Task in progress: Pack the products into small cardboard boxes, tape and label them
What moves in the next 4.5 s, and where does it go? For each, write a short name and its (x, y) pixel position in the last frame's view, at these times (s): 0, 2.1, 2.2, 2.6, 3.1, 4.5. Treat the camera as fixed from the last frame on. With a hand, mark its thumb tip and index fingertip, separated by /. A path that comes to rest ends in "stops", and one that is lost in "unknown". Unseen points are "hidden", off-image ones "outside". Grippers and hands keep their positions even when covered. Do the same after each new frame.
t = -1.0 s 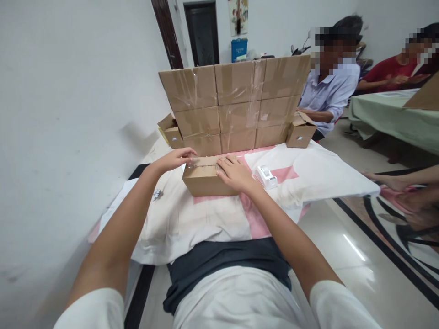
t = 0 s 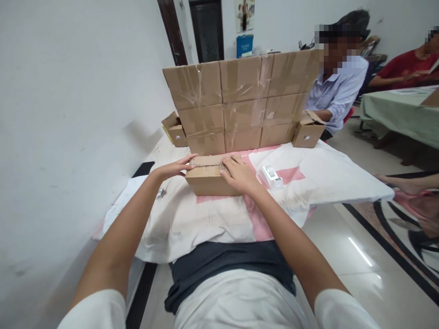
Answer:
small cardboard box with torn top seam: (211, 176) (183, 181) stops
right hand: (221, 171)/(221, 164) (208, 161)/(206, 161) (202, 162)/(200, 161) (193, 165)/(192, 166) (194, 160)/(192, 155) (191, 159)/(190, 162)

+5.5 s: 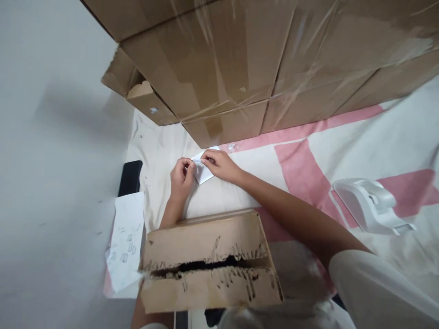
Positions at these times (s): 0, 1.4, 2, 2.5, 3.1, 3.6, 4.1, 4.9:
small cardboard box with torn top seam: (209, 263) (209, 263) (209, 263) (209, 263) (209, 263) (209, 263) (225, 261) (228, 263)
small white label sticker: (201, 162) hidden (253, 177) (273, 241) (268, 244) (266, 239) (264, 243) (264, 244)
left hand: (194, 164)/(193, 166) (204, 170)/(205, 165) (182, 166)/(170, 146) (119, 167)/(136, 156) (156, 167)/(164, 170) unknown
right hand: (201, 160)/(203, 166) (218, 164)/(217, 157) (250, 173)/(247, 185) (281, 240)/(276, 247) (271, 242)/(272, 252) (267, 236)/(271, 250) (264, 237)/(268, 253) (279, 264)/(269, 259)

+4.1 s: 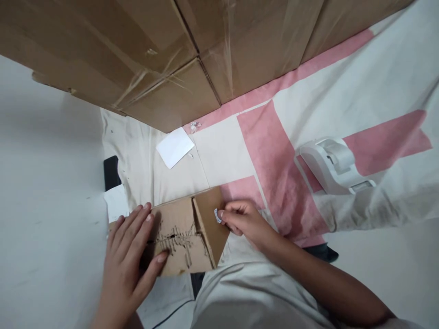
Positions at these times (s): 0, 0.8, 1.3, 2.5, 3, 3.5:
small cardboard box with torn top seam: (180, 235) (181, 236) (182, 235) (182, 239) (182, 240) (167, 239)
small white label sticker: (218, 216) (218, 217) (218, 217) (220, 227) (220, 227) hidden
left hand: (159, 245)/(152, 215) (158, 244)/(156, 215) (158, 244)/(156, 215) (156, 245)/(159, 217) (157, 246)/(157, 217) (169, 244)/(157, 215)
right hand: (216, 211)/(224, 224) (231, 232)/(220, 229) (223, 222)/(214, 216) (223, 225)/(220, 226) (223, 222)/(225, 228) (232, 222)/(231, 195)

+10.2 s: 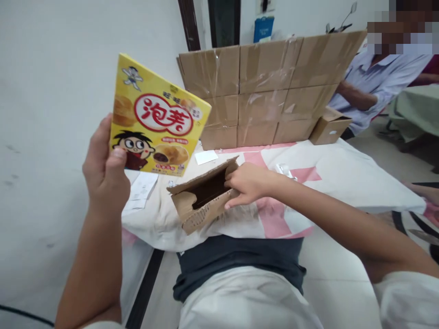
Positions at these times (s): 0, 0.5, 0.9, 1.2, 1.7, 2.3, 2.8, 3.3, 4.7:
small cardboard box with notched flaps: (204, 196) (206, 199) (205, 195) (208, 195) (210, 193) (203, 196) (207, 194) (202, 195) (226, 175)
yellow snack box: (158, 119) (207, 164) (208, 187) (209, 190) (209, 192) (207, 196) (207, 193) (204, 193) hidden
left hand: (119, 148)/(105, 114) (189, 180)/(202, 166) (193, 196)/(207, 191) (190, 196)/(203, 196) (191, 208)/(187, 206) (175, 203)/(164, 204) (180, 199)/(189, 198) (147, 185)/(157, 192) (229, 180)/(227, 169)
right hand: (224, 209)/(233, 191) (241, 189)/(238, 176) (242, 188)/(242, 179) (247, 182)/(246, 177) (249, 181)/(246, 179) (248, 182)/(242, 181) (250, 186)/(243, 183) (240, 201)/(230, 190) (304, 168)/(299, 172)

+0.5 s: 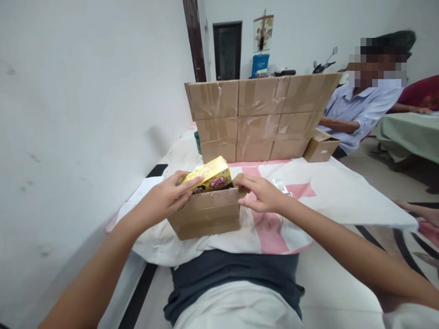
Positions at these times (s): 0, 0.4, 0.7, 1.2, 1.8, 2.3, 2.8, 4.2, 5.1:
small cardboard box with notched flaps: (204, 210) (204, 207) (206, 206) (208, 205) (202, 207) (206, 206) (201, 206) (224, 188) (221, 187)
yellow snack box: (208, 176) (208, 198) (208, 201) (208, 203) (206, 207) (206, 205) (203, 204) hidden hidden
left hand: (190, 191)/(203, 178) (192, 207)/(206, 202) (190, 206)/(202, 207) (190, 218)/(186, 217) (175, 213)/(164, 213) (179, 210)/(188, 209) (151, 194)/(158, 202) (227, 193)/(226, 182) (288, 204)/(276, 175)
right hand: (238, 201)/(235, 189) (239, 200)/(239, 192) (243, 194)/(242, 190) (245, 194)/(242, 192) (244, 195)/(239, 193) (246, 198)/(240, 195) (236, 213)/(228, 202) (297, 183)/(293, 187) unknown

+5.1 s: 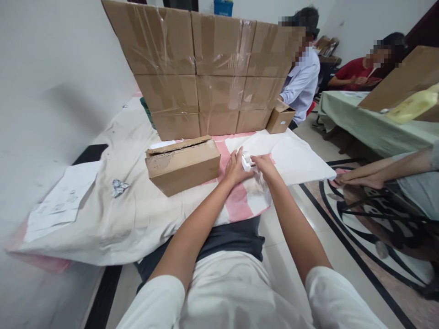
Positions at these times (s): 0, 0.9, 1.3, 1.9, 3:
strip of clear tape: hidden (253, 170) (255, 173) (223, 182) (188, 154)
left hand: (253, 174)/(242, 148) (254, 173)/(242, 148) (249, 172)/(242, 152) (218, 187)/(219, 190) (186, 156)/(181, 155)

